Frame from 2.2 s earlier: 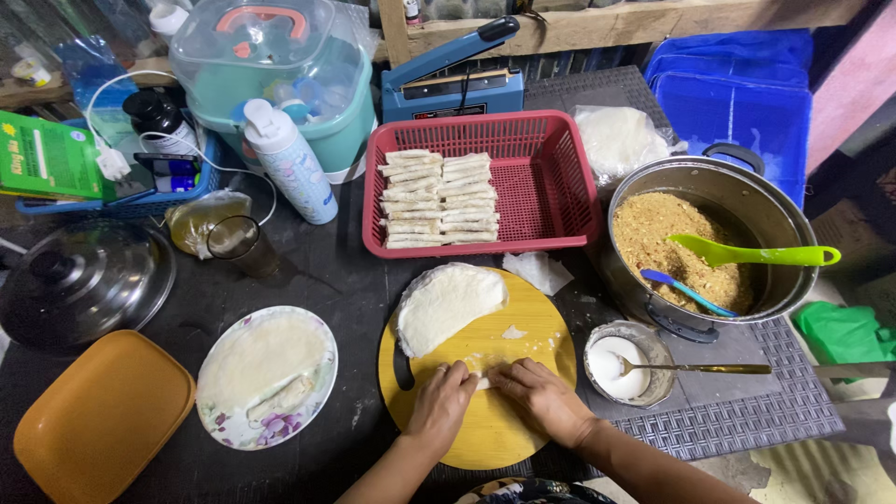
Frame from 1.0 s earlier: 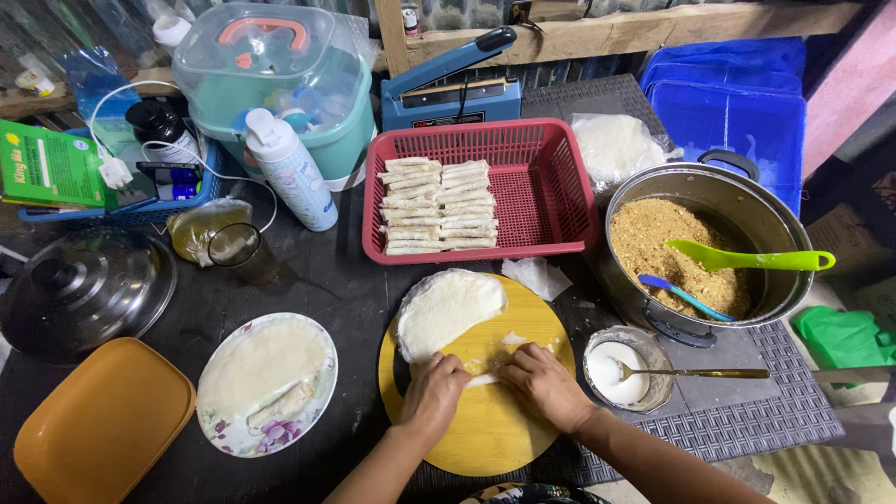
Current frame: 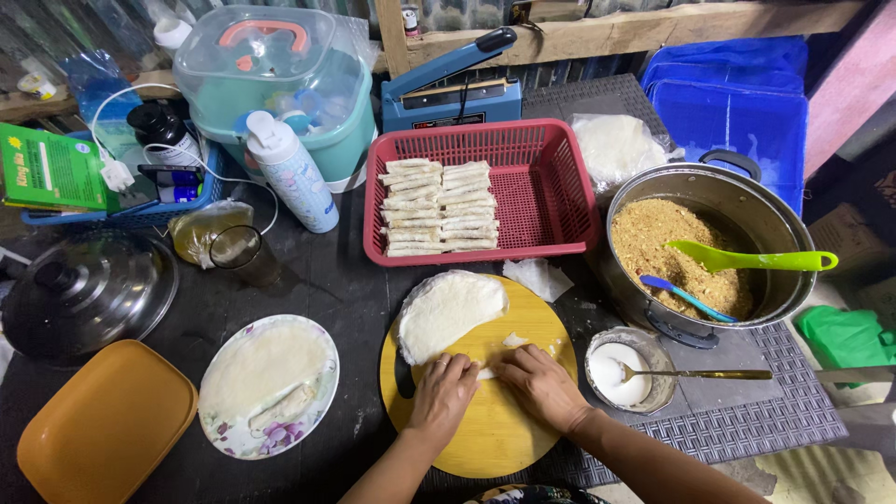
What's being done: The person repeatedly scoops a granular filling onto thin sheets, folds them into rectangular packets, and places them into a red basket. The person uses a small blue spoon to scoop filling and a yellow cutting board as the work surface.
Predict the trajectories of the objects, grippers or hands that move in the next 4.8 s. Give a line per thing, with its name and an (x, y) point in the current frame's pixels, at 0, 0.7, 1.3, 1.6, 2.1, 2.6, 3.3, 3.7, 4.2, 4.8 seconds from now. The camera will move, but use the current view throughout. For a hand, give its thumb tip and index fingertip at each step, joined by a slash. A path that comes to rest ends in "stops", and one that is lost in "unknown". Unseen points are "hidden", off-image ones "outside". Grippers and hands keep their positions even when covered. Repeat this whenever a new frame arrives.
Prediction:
rolled spring roll: (486, 374) (486, 416) (483, 414) (485, 414) (487, 411) (487, 406) (470, 346) (478, 182) (459, 159) (468, 158)
left hand: (474, 385)/(474, 364) (478, 426)/(470, 412) (474, 423)/(466, 414) (473, 424)/(466, 415) (474, 415)/(469, 410) (472, 414)/(476, 399) (454, 337)/(456, 336) (434, 314)/(423, 320) (423, 336)/(421, 331) (434, 317)/(426, 307)
right hand: (507, 385)/(496, 365) (528, 394)/(527, 381) (530, 407)/(520, 385) (522, 428)/(491, 394) (519, 430)/(495, 407) (511, 414)/(502, 392) (496, 356)/(485, 338) (487, 183)/(487, 178) (461, 158)/(459, 151) (471, 311)/(450, 287)

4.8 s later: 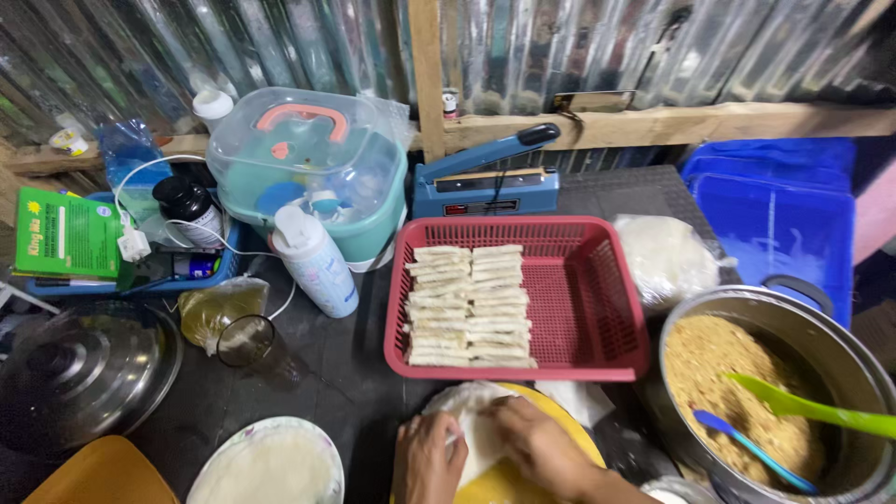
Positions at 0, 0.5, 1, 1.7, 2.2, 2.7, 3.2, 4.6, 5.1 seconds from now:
thin spring roll wrapper: (476, 424) (488, 437) (634, 392) outside outside outside outside outside outside
small blue spoon: (752, 449) (752, 449) (752, 449) (742, 441) (761, 427) (754, 428) (776, 423) outside outside
left hand: (460, 437)/(451, 426) (439, 413)/(448, 409) (484, 434)/(474, 430) outside/(552, 500) outside/(505, 500) outside/(489, 494) outside outside outside
right hand: (508, 449)/(484, 416) (521, 440)/(507, 428) (598, 440)/(589, 426) (783, 461)/(784, 454) (790, 428)/(793, 429) (765, 425)/(759, 426) (805, 437)/(791, 431) outside outside

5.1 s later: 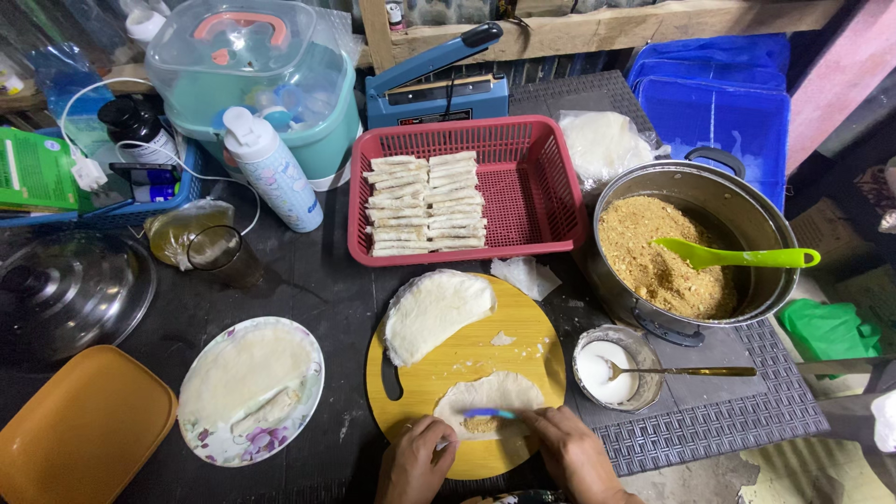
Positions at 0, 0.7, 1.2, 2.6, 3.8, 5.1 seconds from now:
small blue spoon: (504, 413) (660, 280) (663, 300) stops
left hand: (454, 445)/(448, 442) (454, 455)/(450, 442) (456, 436)/(446, 435) (487, 432)/(487, 406) (479, 428)/(481, 397) (502, 456)/(499, 424)
right hand: (540, 443)/(520, 410) (678, 307)/(681, 289) (529, 441)/(527, 423) (515, 431)/(504, 405) (508, 432)/(494, 401) (515, 412)/(522, 400)

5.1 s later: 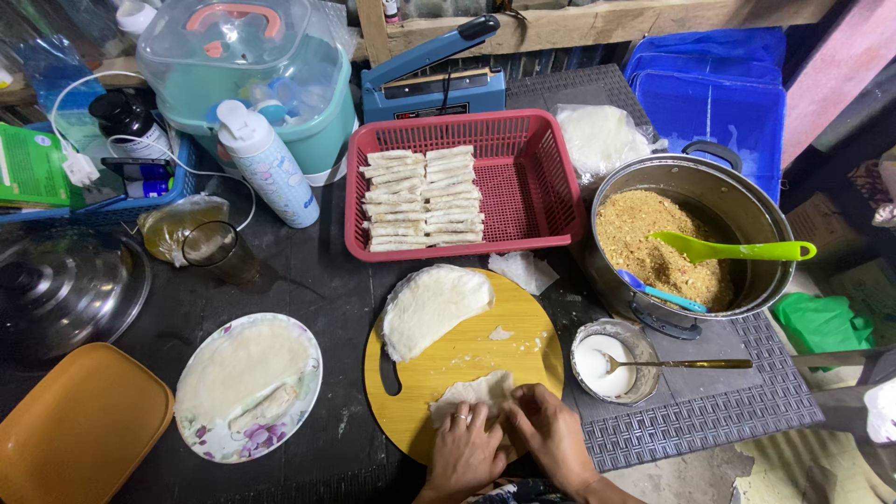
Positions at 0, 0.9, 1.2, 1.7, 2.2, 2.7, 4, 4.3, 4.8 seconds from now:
left hand: (501, 452)/(497, 420) (499, 456)/(495, 407) (506, 453)/(504, 406) (492, 453)/(491, 401) (464, 426)/(448, 403) (457, 422)/(446, 417) (501, 453)/(485, 407) stops
right hand: (513, 407)/(520, 395) (517, 423)/(525, 384) (522, 412)/(533, 389) (511, 416)/(508, 396) (498, 447)/(485, 410) (500, 448)/(487, 409) (564, 371)/(587, 339) (558, 389)/(555, 363) (552, 407)/(507, 368)

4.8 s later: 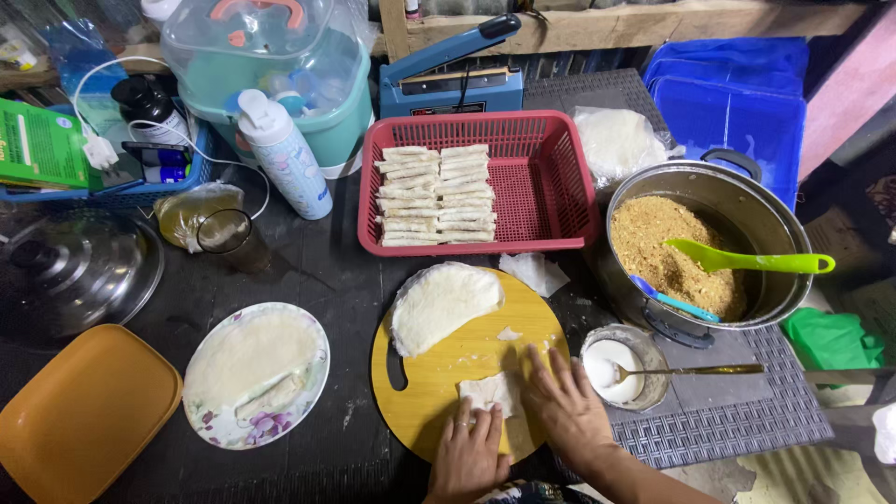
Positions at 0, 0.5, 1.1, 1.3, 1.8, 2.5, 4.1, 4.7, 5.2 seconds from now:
right hand: (560, 409)/(516, 368) (571, 369)/(574, 337) (522, 409)/(477, 376) (491, 412)/(455, 379) (495, 402)/(440, 389) (567, 404)/(556, 363) unknown

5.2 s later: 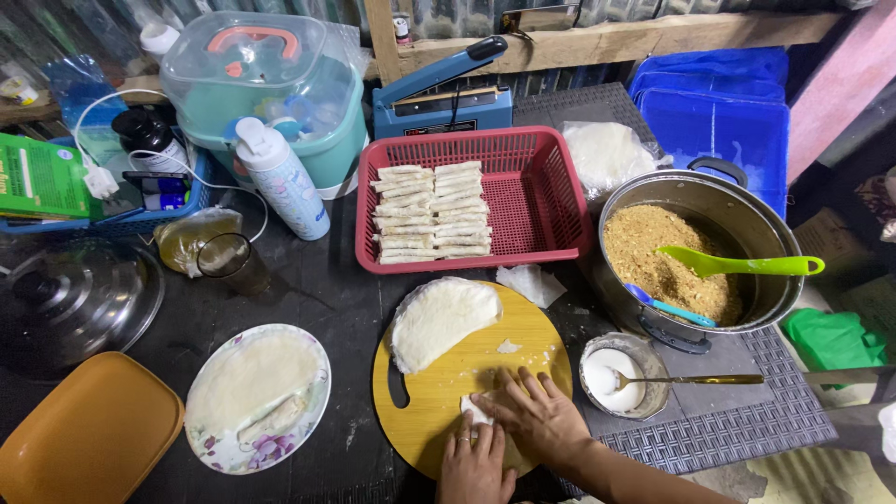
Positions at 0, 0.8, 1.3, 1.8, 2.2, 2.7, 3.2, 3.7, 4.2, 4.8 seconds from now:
left hand: (511, 473)/(493, 426) (488, 442)/(492, 412) (487, 428)/(489, 420) (483, 418)/(482, 421) (480, 413)/(476, 412) (471, 422)/(473, 413) (461, 425)/(475, 403) (469, 416)/(472, 408) (468, 405)/(471, 409) (474, 408)/(478, 402)
right hand: (515, 420)/(474, 382) (513, 444)/(502, 422) (511, 434)/(503, 416) (508, 423)/(503, 409) (504, 414)/(503, 401) (512, 427)/(503, 404) (517, 431)/(505, 406) (513, 425)/(504, 402) (512, 416)/(504, 399) (519, 423)/(500, 396)

